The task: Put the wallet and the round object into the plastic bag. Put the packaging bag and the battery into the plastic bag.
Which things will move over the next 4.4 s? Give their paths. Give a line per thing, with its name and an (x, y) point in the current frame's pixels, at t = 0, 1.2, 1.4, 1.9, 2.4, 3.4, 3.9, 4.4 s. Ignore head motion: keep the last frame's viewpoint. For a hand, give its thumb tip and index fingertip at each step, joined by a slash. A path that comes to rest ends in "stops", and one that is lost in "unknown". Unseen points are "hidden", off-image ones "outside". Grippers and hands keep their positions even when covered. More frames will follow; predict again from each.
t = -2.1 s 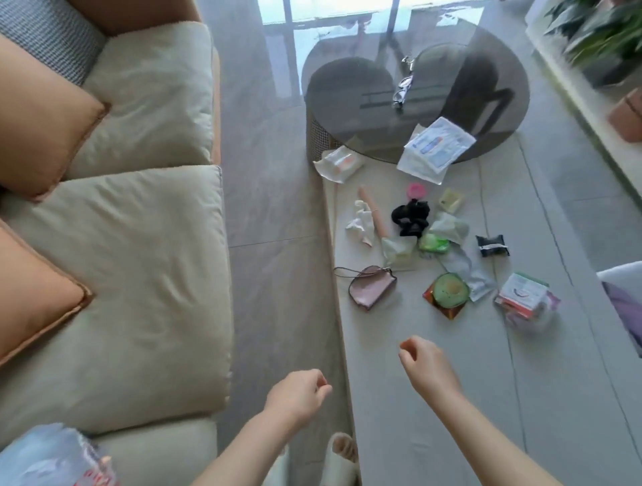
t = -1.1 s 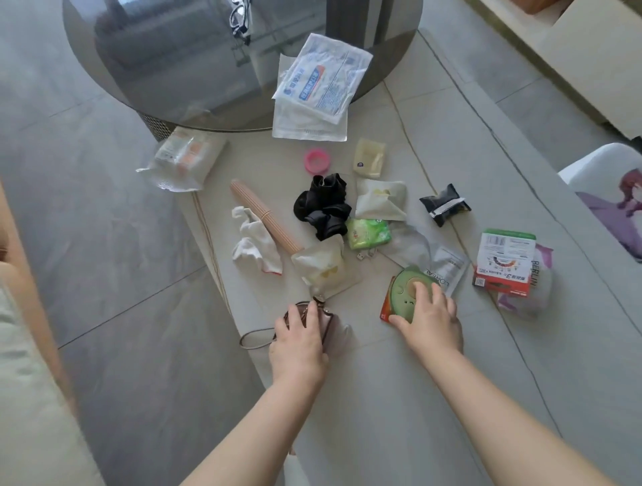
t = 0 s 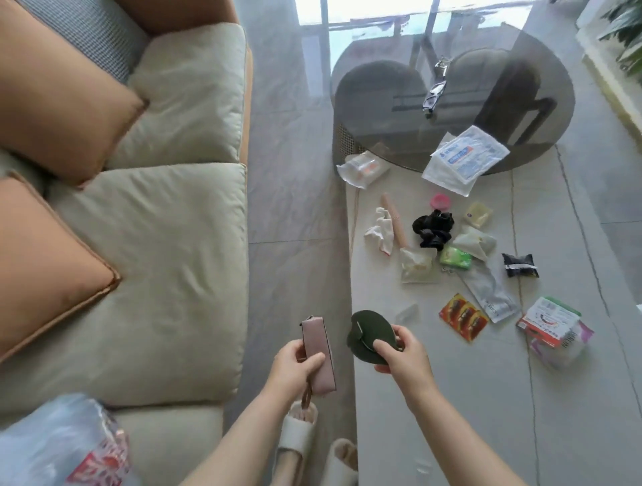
pink wallet with strap: (318, 354) outside outside outside stops
round green avocado-shaped object: (371, 336) outside outside outside stops
red and yellow battery pack: (463, 317) (463, 317) (463, 317) (463, 317) (463, 317) (463, 317) (459, 313) (449, 317)
left hand: (320, 359)/(315, 350) outside outside outside (197, 434)/(200, 420) (432, 324)/(414, 325) (412, 314)/(405, 303) (419, 260)/(413, 241)
right hand: (375, 343)/(376, 333) outside outside outside (234, 405)/(237, 397) (473, 332)/(473, 351) (454, 317)/(470, 307) (449, 316)/(466, 314)

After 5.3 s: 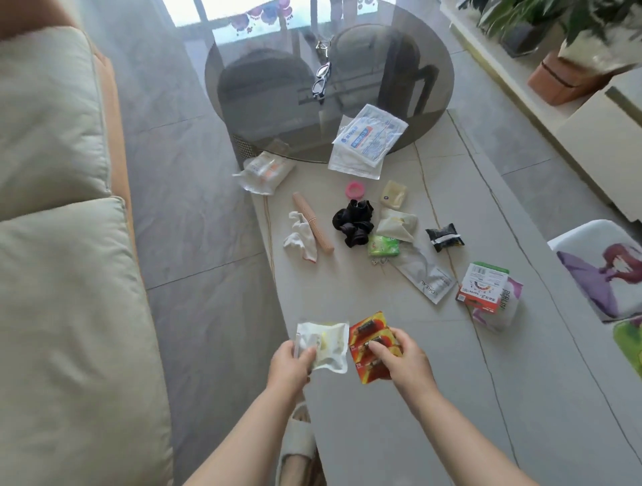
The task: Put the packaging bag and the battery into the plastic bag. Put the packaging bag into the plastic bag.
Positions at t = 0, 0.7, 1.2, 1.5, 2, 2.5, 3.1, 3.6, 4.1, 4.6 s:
red and yellow battery pack: (373, 348) outside outside outside outside stops
small white packet with gold print: (323, 346) outside outside outside outside outside stops
small green packet: (383, 246) (383, 246) (383, 246) (383, 246) (383, 246) (383, 246) (383, 246) (383, 246) (383, 246) (386, 261)
left hand: (313, 348)/(311, 353) outside outside outside outside outside (229, 460)/(228, 448) (327, 368)/(328, 369) (375, 263)/(374, 250) (380, 268)/(374, 253)
right hand: (370, 343)/(374, 335) outside outside outside outside outside (289, 410)/(292, 398) (387, 347)/(386, 339) (418, 284)/(421, 279) (408, 281)/(435, 264)

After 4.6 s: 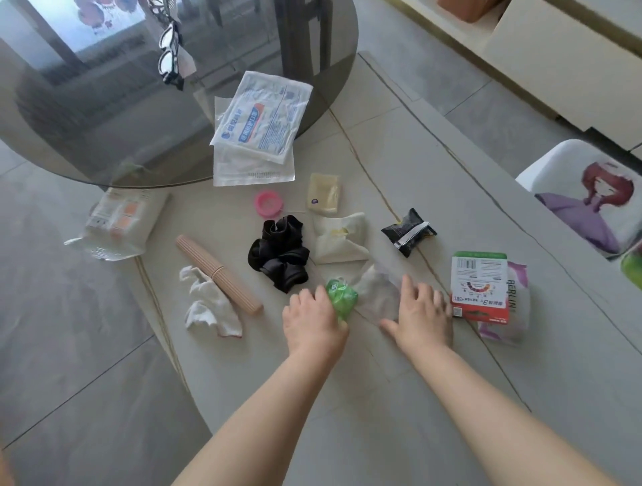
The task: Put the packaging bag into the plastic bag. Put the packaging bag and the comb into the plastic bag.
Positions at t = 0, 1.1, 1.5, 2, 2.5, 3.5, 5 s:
small green packet: (341, 298) (345, 355) (296, 467) hidden hidden hidden hidden
long translucent sachet: (383, 297) (415, 367) (374, 477) hidden hidden hidden hidden
left hand: (336, 312)/(321, 290) (339, 364)/(331, 352) (320, 455)/(303, 447) unknown
right hand: (380, 315)/(408, 277) (418, 364)/(433, 358) (384, 475)/(371, 420) unknown

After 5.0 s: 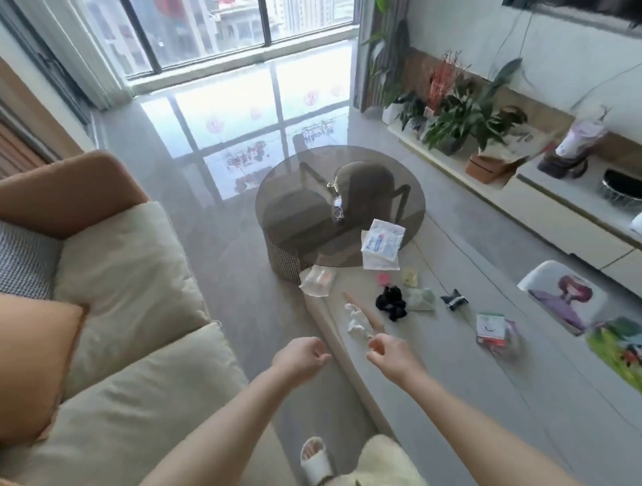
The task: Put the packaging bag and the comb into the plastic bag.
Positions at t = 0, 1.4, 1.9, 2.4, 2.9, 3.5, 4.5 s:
white packaging bag with orange label: (318, 281) (321, 278) (326, 286) (334, 300) (360, 307) (452, 350) outside
crumpled white cloth: (357, 321) (353, 316) (353, 318) (360, 310) (393, 328) (477, 392) outside
long pink comb: (364, 311) (364, 311) (364, 311) (367, 304) (403, 322) (501, 392) outside
left hand: (328, 351)/(325, 353) (323, 276)/(313, 267) (334, 285)/(314, 283) (341, 301)/(328, 294) (366, 308)/(358, 300) (455, 358)/(452, 342) outside
right hand: (367, 350)/(368, 345) (353, 311)/(360, 311) (358, 315)/(362, 317) (366, 317)/(373, 310) (392, 328)/(399, 331) (470, 391)/(476, 391) outside

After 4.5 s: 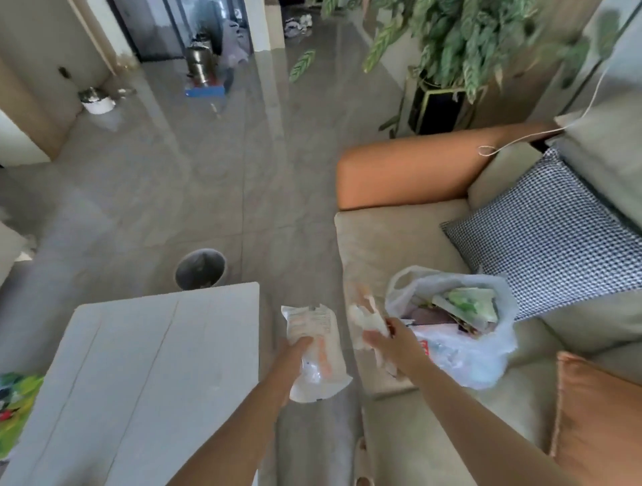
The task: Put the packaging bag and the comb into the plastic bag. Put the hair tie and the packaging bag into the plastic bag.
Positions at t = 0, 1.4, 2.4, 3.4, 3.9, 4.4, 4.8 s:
white packaging bag with orange label: (315, 352) (439, 307) stops
crumpled white cloth: (367, 321) (478, 306) (474, 308) (474, 308) hidden hidden hidden
long pink comb: (368, 304) (483, 293) (484, 288) hidden hidden hidden hidden
left hand: (311, 338)/(311, 335) (433, 295)/(419, 289) (408, 252)/(407, 253) (296, 401)/(291, 400) outside outside outside
right hand: (362, 330)/(370, 327) (479, 316)/(490, 309) (510, 308)/(512, 294) (320, 366)/(315, 359) outside outside outside

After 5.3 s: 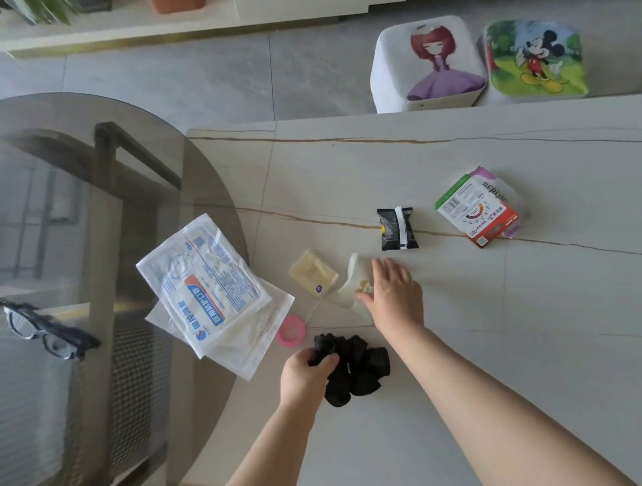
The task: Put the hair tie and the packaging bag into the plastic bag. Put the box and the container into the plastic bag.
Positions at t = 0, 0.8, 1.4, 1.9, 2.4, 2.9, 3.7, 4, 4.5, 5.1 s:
black scrunchie hair tie: (350, 368) (371, 354) (394, 333) (429, 346) outside outside hidden outside outside outside
small white packet with gold print: (355, 284) (399, 288) (383, 263) (468, 303) outside outside hidden hidden hidden hidden
small black packet with white stripe: (397, 228) (397, 228) (412, 226) (509, 294) outside hidden hidden hidden hidden hidden
left hand: (334, 357)/(333, 361) (354, 342)/(358, 340) (379, 328)/(377, 324) (416, 337)/(420, 334) outside outside unknown
right hand: (358, 290)/(376, 258) (415, 278)/(423, 290) (393, 246)/(402, 249) (483, 298)/(490, 309) outside outside unknown

